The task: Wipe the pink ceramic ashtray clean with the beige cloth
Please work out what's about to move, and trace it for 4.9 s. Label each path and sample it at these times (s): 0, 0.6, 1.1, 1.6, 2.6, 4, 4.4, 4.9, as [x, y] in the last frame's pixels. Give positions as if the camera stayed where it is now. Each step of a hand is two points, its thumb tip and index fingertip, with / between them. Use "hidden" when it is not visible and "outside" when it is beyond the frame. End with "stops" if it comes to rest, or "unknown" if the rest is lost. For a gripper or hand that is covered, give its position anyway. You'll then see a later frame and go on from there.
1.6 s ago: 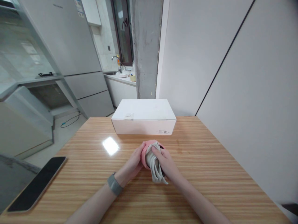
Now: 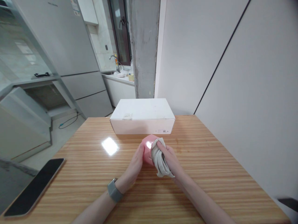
pink ceramic ashtray: hidden [145, 154] [148, 149] [144, 156] [143, 152] [149, 155] [150, 152] [150, 150]
beige cloth: hidden [154, 166] [154, 167] [154, 167] [156, 159] [161, 140] stops

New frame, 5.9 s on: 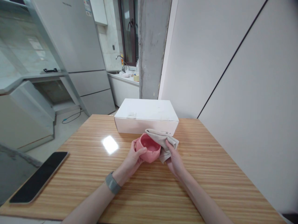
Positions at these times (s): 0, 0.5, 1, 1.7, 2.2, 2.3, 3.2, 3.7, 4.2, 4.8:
pink ceramic ashtray: [149, 148] [153, 151] [154, 157] [153, 151] [154, 153] [152, 151] [154, 154] [153, 151] [154, 149] [155, 155]
left hand: [147, 148]/[143, 139] [145, 143]/[146, 141] [151, 157]/[150, 141] [146, 142]/[150, 138] [150, 151]/[151, 140] [149, 150]/[148, 138] [149, 151]/[150, 138] [151, 154]/[148, 135] [145, 141]/[148, 136] [150, 157]/[152, 140]

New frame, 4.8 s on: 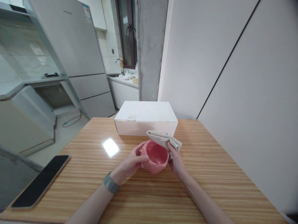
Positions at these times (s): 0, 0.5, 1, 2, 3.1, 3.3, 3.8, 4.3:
pink ceramic ashtray: [155, 157] [151, 150] [155, 152] [151, 150] [148, 149] [147, 148] [147, 146] [150, 146]
left hand: [150, 158]/[151, 141] [148, 151]/[145, 137] unknown
right hand: [168, 141]/[165, 137] [166, 142]/[164, 137] [168, 142]/[166, 137] [165, 144]/[165, 138] [164, 143]/[162, 138] [163, 145]/[160, 140] [170, 139]/[163, 136] [166, 143]/[158, 140]

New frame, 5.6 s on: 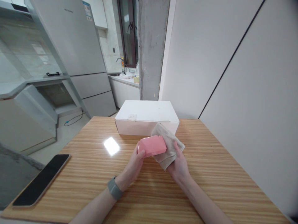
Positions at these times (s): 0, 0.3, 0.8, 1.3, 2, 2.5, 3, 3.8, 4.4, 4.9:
left hand: [144, 147]/[148, 140] [147, 150]/[146, 137] [147, 149]/[142, 135] [147, 154]/[146, 138] [146, 147]/[142, 137] [147, 146]/[140, 137] [146, 153]/[147, 137] [148, 149]/[141, 137] [146, 150]/[145, 137] [147, 155]/[146, 136]
right hand: [173, 140]/[164, 137] [170, 142]/[163, 140] [171, 141]/[163, 138] [170, 140]/[161, 139] [168, 144]/[162, 141] [166, 144]/[161, 141] [173, 140]/[164, 137] [166, 146]/[161, 141] [173, 141]/[167, 137] [171, 143]/[163, 138]

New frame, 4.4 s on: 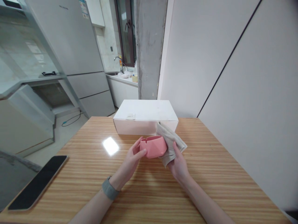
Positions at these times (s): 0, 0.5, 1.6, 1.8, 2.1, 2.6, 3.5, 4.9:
left hand: [145, 149]/[144, 137] [146, 155]/[145, 135] [147, 151]/[143, 135] [146, 156]/[146, 137] [144, 155]/[146, 137] [144, 148]/[143, 136] [146, 152]/[144, 135] [149, 160]/[146, 136]

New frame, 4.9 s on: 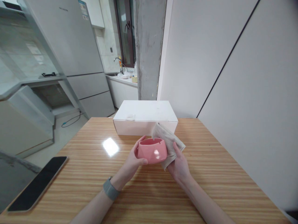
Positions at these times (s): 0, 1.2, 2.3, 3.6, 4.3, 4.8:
left hand: [149, 161]/[146, 136] [147, 152]/[142, 137] [145, 148]/[144, 139] [140, 142]/[147, 142] [144, 146]/[150, 142] [140, 143]/[146, 141]

